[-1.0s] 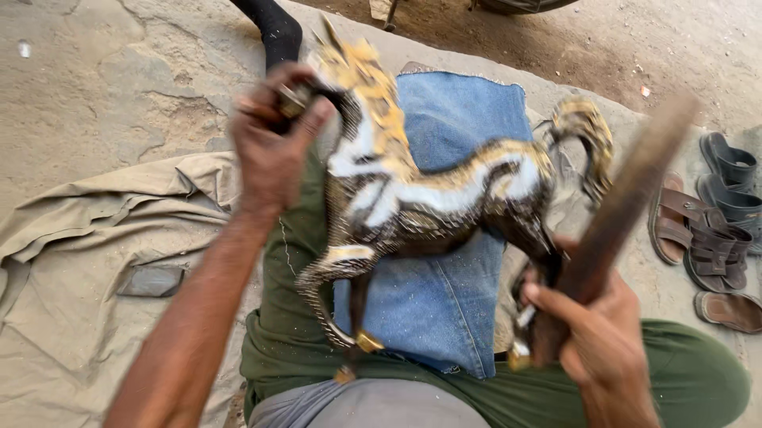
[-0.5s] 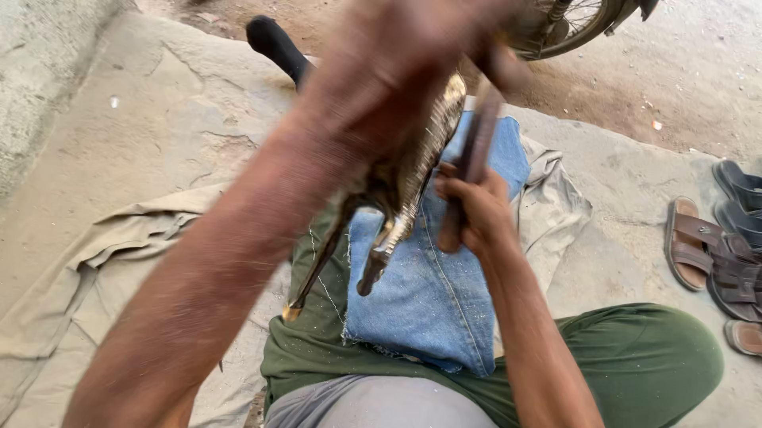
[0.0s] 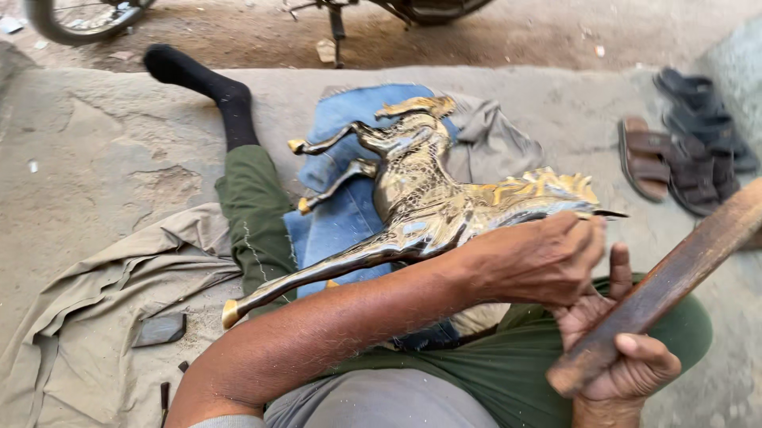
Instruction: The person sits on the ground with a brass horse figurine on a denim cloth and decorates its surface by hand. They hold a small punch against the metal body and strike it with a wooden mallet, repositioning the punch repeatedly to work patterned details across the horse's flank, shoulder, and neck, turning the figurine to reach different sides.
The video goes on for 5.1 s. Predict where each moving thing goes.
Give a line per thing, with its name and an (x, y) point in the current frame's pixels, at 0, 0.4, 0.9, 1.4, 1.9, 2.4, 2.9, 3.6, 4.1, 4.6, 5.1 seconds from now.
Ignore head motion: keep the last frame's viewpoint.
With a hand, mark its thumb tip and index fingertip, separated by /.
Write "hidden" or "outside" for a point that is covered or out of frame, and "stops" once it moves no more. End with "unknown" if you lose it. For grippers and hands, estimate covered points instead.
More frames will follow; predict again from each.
brass horse figurine: (423, 202) (426, 247) (352, 226) (309, 238) (314, 255) (304, 263) (289, 249) (262, 211) stops
wooden mallet stick: (661, 289) (572, 301) (518, 278) (476, 248) (466, 240) (451, 253) (458, 236) (468, 125) (484, 111) (547, 140) (467, 147)
small brown punch: hidden (437, 193) (278, 141) (219, 202) (228, 228) (238, 234) (223, 207) (348, 168) (351, 166) (350, 173) (350, 174)
left hand: (570, 266)/(561, 240) (413, 192)/(451, 167) (290, 129)/(280, 129) (231, 189)/(214, 192) (229, 223)/(222, 221) (256, 226)/(256, 214) (240, 209)/(242, 201) (343, 192)/(346, 173) (352, 195)/(350, 155) stops
right hand: (622, 339)/(605, 250) (513, 332)/(530, 286) (465, 335)/(481, 278) (432, 309)/(442, 255) (431, 299)/(435, 248) (427, 287)/(431, 252) (433, 276)/(438, 237) (465, 195)/(468, 168) (481, 171)/(483, 147) (528, 171)/(534, 163) (489, 166)/(486, 151)

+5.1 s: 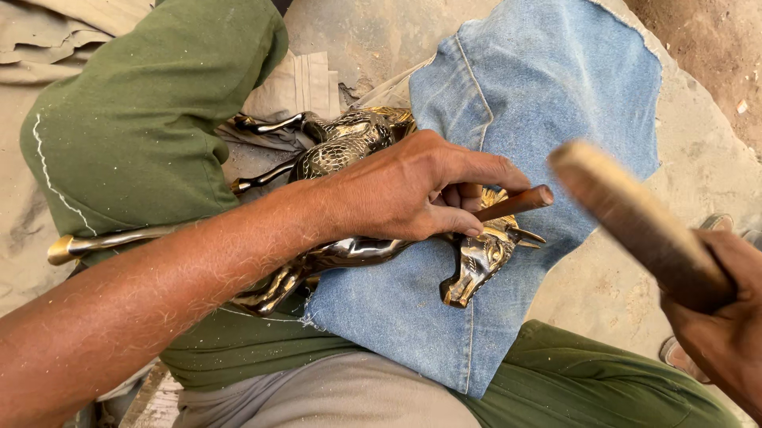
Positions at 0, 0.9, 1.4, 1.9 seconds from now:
wooden mallet stick: (643, 226) (702, 229) (625, 215) (694, 194)
small brown punch: (513, 204) (511, 197) (505, 192) (501, 189)
left hand: (480, 236)/(533, 183) (475, 234)/(526, 178) (472, 230)/(518, 178) (470, 224)/(521, 166)
right hand: (648, 274)/(665, 255) (621, 269)/(640, 248) (631, 274)/(643, 260) (610, 265)/(628, 236)

